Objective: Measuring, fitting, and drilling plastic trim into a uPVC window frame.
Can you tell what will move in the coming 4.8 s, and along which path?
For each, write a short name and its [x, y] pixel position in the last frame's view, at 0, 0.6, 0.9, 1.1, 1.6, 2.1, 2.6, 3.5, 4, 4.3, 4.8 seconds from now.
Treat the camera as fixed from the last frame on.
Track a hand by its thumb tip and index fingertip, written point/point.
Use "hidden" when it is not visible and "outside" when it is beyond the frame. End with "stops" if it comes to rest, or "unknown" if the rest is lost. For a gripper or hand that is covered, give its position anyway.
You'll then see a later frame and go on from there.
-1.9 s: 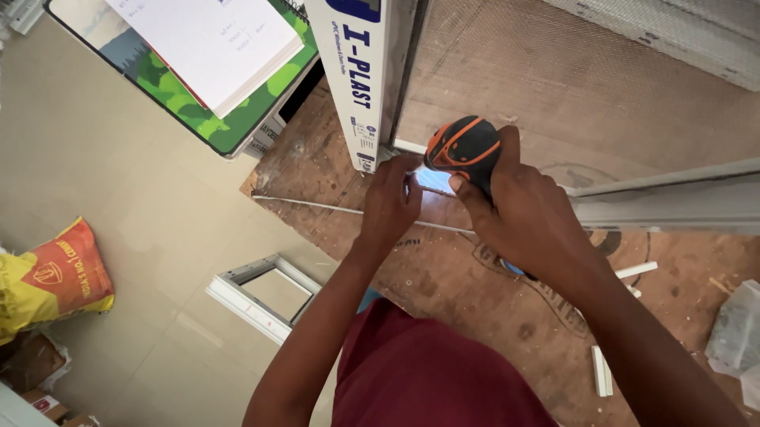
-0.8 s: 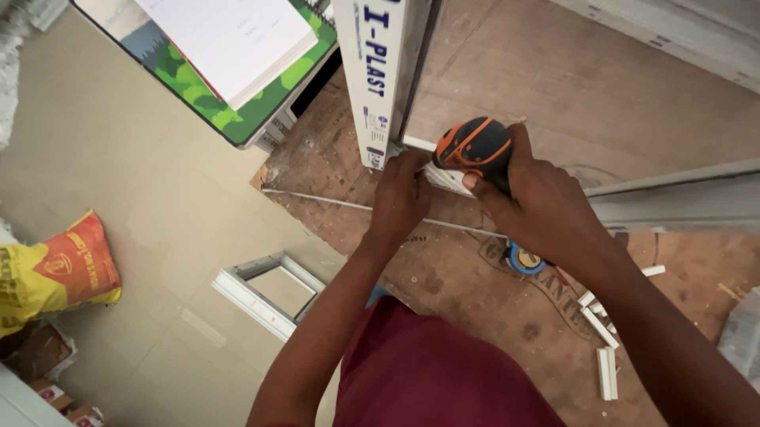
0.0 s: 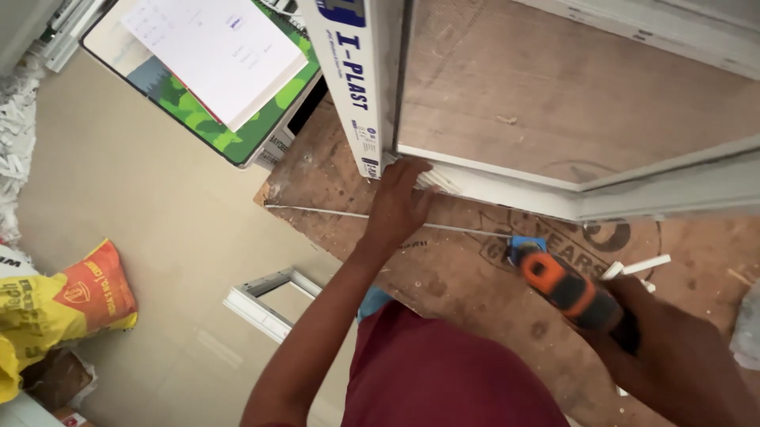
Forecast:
orange and black cordless drill: [572, 294] [650, 296] [636, 294] [637, 293] [645, 292] stops
bunch of short white plastic strips: [437, 180] [453, 186] [454, 187] [457, 186] [457, 185] [460, 187] [495, 205] [465, 185] [471, 189] stops
left hand: [431, 188]/[427, 166] [439, 194]/[444, 182] [439, 190]/[444, 182] [438, 192]/[449, 182] [434, 195]/[449, 185] [439, 192]/[452, 184] [473, 213]/[494, 198] [458, 218]/[465, 185] [455, 216]/[467, 185] [459, 213]/[474, 186] [459, 209]/[470, 185]
right hand: [590, 331]/[606, 287] [647, 326]/[681, 301] [629, 330]/[663, 294] [629, 330]/[663, 293] [588, 297]/[608, 270] [494, 238]/[501, 216] [485, 217]/[496, 194] [487, 204]/[480, 190] [498, 209]/[491, 196] [494, 207]/[488, 196] [495, 210]/[499, 191]

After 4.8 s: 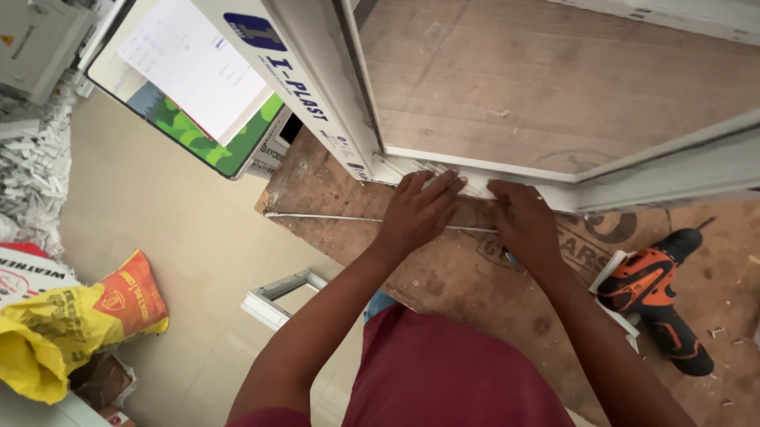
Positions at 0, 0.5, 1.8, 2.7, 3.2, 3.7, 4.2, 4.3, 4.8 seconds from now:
bunch of short white plastic strips: [468, 183] [470, 184] [450, 174] [463, 181] [448, 174] stops
short white plastic strip: [650, 364] [650, 364] [619, 310] [491, 188] [472, 183] [478, 186] stops
right hand: [491, 204]/[494, 185] [487, 203]/[487, 186] [602, 312]/[614, 313] [500, 195]/[503, 186] [485, 194]/[478, 182] [497, 207]/[492, 190] [501, 207]/[489, 196] [498, 206]/[487, 195] [497, 228]/[502, 203]

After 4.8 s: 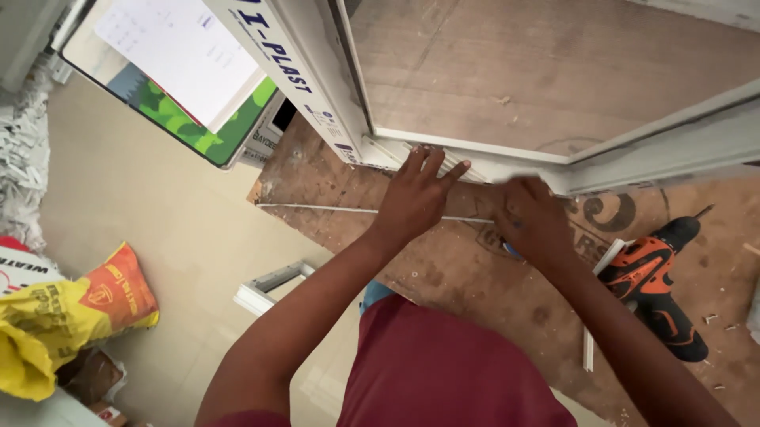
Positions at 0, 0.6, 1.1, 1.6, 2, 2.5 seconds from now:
blue tape measure: [511, 248] [564, 259] [604, 236] [612, 241] [613, 240] [615, 225]
left hand: [439, 189]/[465, 162] [449, 191]/[462, 161] [461, 190]/[462, 163] [461, 190]/[463, 163] [458, 193]/[464, 164] [453, 192]/[462, 164]
right hand: [493, 214]/[498, 188] [544, 261]/[548, 241] [589, 235]/[595, 220] [599, 238]/[604, 227] [600, 234]/[605, 226] [601, 222]/[609, 215]

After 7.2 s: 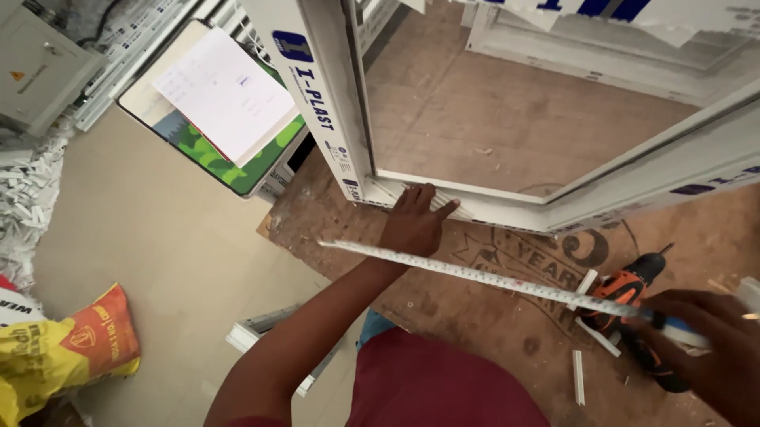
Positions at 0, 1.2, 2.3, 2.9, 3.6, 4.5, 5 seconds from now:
blue tape measure: [677, 330] [557, 383] [500, 282] stops
left hand: [436, 221]/[454, 201] [423, 222]/[456, 204] [421, 225]/[453, 200] [412, 222]/[431, 191] [414, 224]/[433, 198] [414, 227]/[434, 200] [416, 228]/[438, 194]
right hand: [635, 332]/[640, 310] [536, 388]/[553, 367] [459, 219]/[462, 213] [453, 215]/[461, 214] [466, 220]/[467, 211] [467, 219]/[455, 206] [464, 219]/[455, 205]

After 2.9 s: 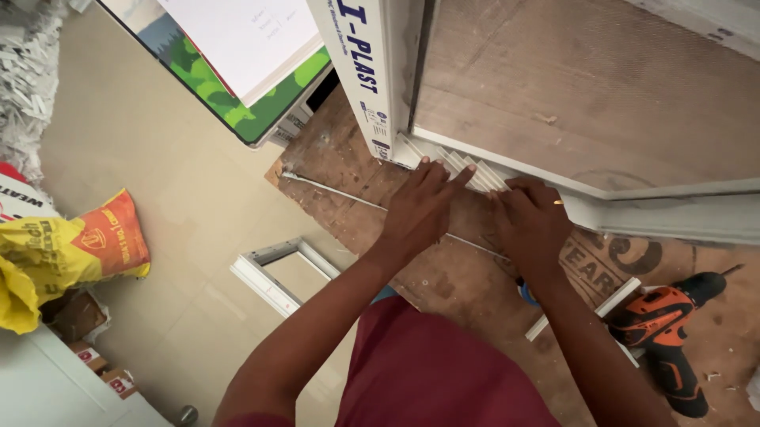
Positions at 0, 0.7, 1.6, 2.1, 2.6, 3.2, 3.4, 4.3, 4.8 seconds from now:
left hand: [442, 195]/[472, 163] [444, 197]/[472, 171] [443, 201]/[472, 174] [446, 203]/[479, 168] [445, 195]/[480, 168] [449, 198]/[481, 169] [449, 199]/[482, 171] [449, 202]/[482, 169] [450, 196]/[489, 167]
right hand: [492, 194]/[502, 195] [506, 202]/[509, 191] [508, 201]/[497, 185] [504, 200]/[497, 182] [508, 213]/[509, 178] [515, 204]/[508, 187] [514, 203]/[512, 176] [511, 198]/[497, 170] [508, 209]/[514, 176]

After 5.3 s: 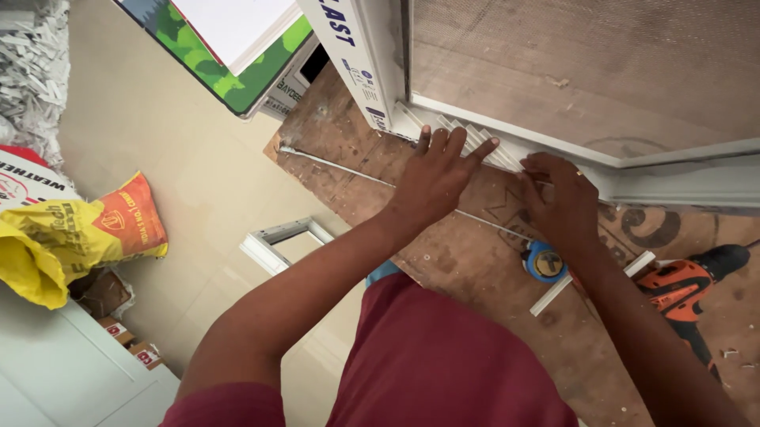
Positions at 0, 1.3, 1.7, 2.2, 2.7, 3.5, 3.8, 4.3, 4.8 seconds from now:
orange and black cordless drill: [677, 291] [677, 291] [677, 291] [677, 291] [677, 291] [677, 291] [677, 291] [674, 303] [622, 315]
small metal screw: hidden hidden hidden [737, 356] outside [759, 241] [759, 251] [759, 246] [560, 223]
left hand: [456, 170]/[493, 137] [456, 168]/[497, 140] [455, 175]/[502, 145] [457, 176]/[506, 146] [457, 173]/[503, 140] [456, 175]/[496, 145] stops
right hand: [522, 177]/[533, 158] [524, 182]/[540, 162] [708, 290]/[726, 279] outside/[755, 367] outside outside [723, 307]/[752, 283] [646, 329]/[720, 290] [604, 343]/[665, 312]

